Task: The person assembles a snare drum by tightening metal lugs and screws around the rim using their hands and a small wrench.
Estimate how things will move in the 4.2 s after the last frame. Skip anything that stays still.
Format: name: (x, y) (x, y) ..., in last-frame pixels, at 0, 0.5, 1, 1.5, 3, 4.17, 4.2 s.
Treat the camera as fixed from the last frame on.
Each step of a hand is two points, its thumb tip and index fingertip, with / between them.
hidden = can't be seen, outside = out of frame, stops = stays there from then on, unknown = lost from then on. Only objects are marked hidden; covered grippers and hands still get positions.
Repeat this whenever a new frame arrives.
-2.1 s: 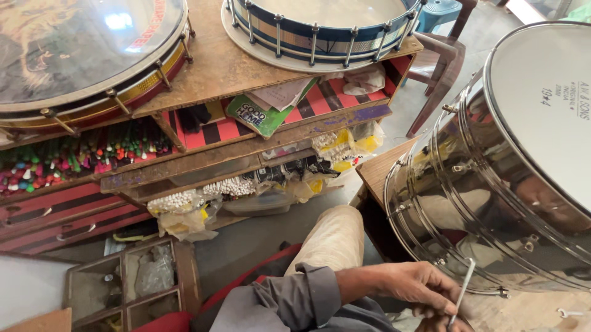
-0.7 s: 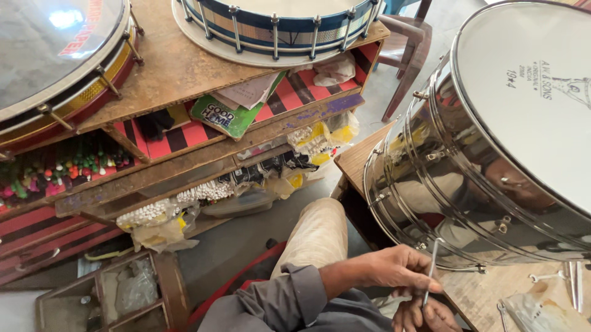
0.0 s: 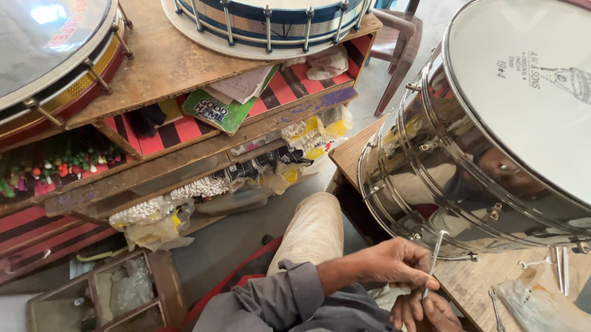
hooked metal tension rod: (432, 264) (431, 265) (422, 261) (414, 249) (554, 227) (527, 216) (526, 216)
left hand: (433, 284)/(419, 285) (424, 286)/(426, 287) (426, 280)/(429, 281) (418, 265)/(413, 264) (391, 252)/(396, 252) (388, 253)/(391, 251) (388, 254)/(392, 251)
right hand: (432, 299)/(419, 313) (431, 296)/(416, 311) (426, 295)/(414, 312) (426, 281)/(413, 277) (545, 217)/(558, 230) (517, 221)/(528, 225) (521, 224)/(530, 227)

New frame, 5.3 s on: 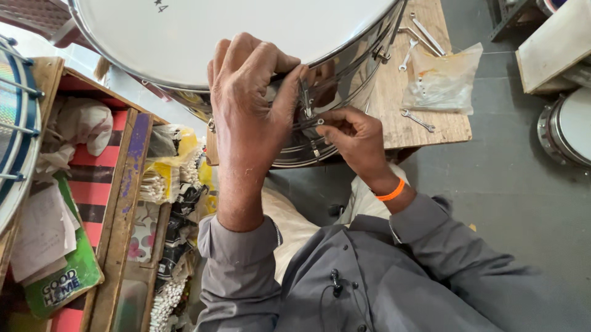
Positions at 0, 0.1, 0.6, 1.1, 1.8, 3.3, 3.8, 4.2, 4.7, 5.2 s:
left hand: (301, 72)/(286, 76) (305, 72)/(283, 82) (307, 74)/(284, 87) (308, 72)/(289, 83) (316, 61)/(301, 53) (315, 57)/(299, 48) (315, 57)/(298, 51) (314, 56)/(297, 53) (311, 58)/(294, 53) (313, 61)/(293, 58)
right hand: (322, 128)/(322, 118) (318, 129)/(320, 118) (310, 130)/(316, 121) (316, 131)/(322, 122) (316, 109)/(321, 106) (316, 108)/(325, 102) (312, 112)/(323, 106) stops

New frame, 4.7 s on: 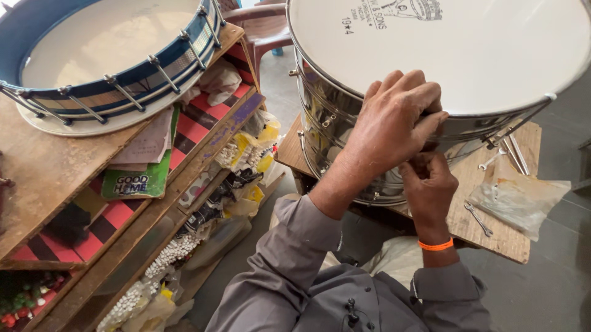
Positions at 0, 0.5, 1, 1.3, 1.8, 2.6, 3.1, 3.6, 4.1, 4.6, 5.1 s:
left hand: (441, 117)/(429, 108) (442, 119)/(428, 110) (440, 118)/(425, 109) (440, 117)/(427, 108) (439, 117)/(427, 100) (438, 114)/(429, 96) (441, 113)/(431, 89) stops
right hand: (401, 161)/(415, 159) (401, 163)/(413, 161) (403, 160)/(424, 158) (402, 166)/(434, 154) (401, 161)/(445, 148) (408, 158)/(445, 152) (405, 158)/(412, 162) (400, 153)/(406, 159) (400, 156)/(414, 155) (400, 157)/(417, 161) (399, 157)/(415, 154)

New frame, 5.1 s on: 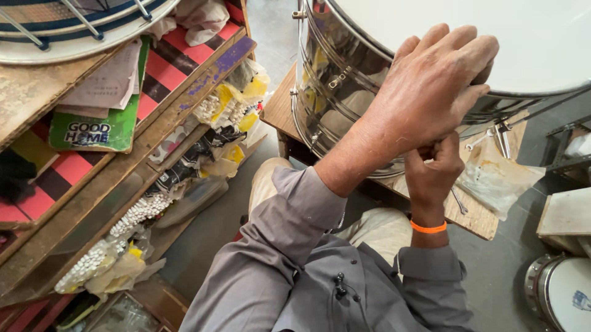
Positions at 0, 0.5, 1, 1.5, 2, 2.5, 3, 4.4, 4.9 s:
left hand: (480, 90)/(480, 63) (480, 92)/(481, 62) (480, 91)/(481, 60) (485, 96)/(486, 58) (478, 101)/(485, 63) (484, 98)/(485, 64) (481, 98)/(480, 66) (398, 18)/(395, 11) (378, 22)/(383, 18)
right hand: (408, 138)/(426, 136) (406, 134)/(425, 133) (412, 133)/(426, 134) (409, 135)/(425, 132) (415, 133)/(423, 137) (416, 128)/(428, 133) (412, 131)/(427, 137) (526, 93)/(579, 59) (525, 168)/(527, 165)

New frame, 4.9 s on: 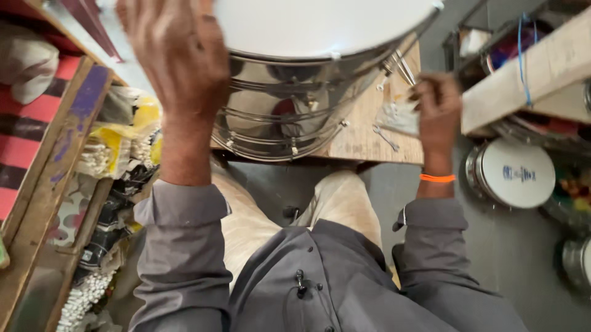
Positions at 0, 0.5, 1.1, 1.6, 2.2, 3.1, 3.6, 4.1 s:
hooked metal tension rod: hidden hidden hidden hidden hidden (298, 183) (301, 209) (302, 208)
left hand: (194, 7)/outside (140, 13)/outside (160, 4)/(177, 1) (167, 6)/outside (188, 12)/outside (276, 206)/(274, 200) (285, 214)/(287, 205) (286, 212)/(288, 205)
right hand: (419, 88)/(420, 84) (410, 103)/(407, 98) (368, 115)/(371, 98) (383, 94)/(388, 85) (403, 77)/(400, 73) (322, 160)/(315, 158) (306, 192)/(296, 189) (306, 190)/(296, 188)

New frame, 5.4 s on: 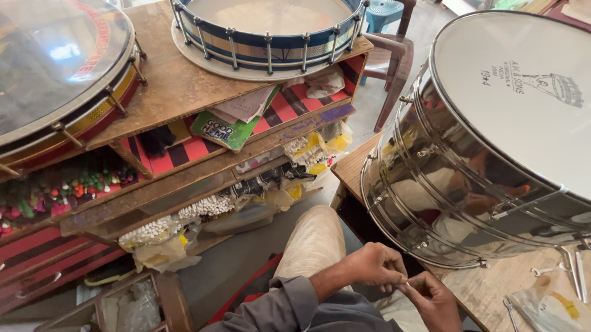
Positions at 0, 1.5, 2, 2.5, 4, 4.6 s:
hooked metal tension rod: (399, 290) (394, 288) (400, 293) (416, 269) (397, 247) (429, 192)
left hand: (403, 280)/(403, 279) (395, 276)/(393, 275) (392, 276)/(392, 277) (388, 276)/(394, 280) (386, 252)/(391, 261) (404, 210)/(405, 208)
right hand: (404, 286)/(407, 286) (402, 282)/(394, 285) (400, 282)/(392, 285) (426, 264)/(426, 262) (409, 237)/(405, 229) (429, 186)/(434, 191)

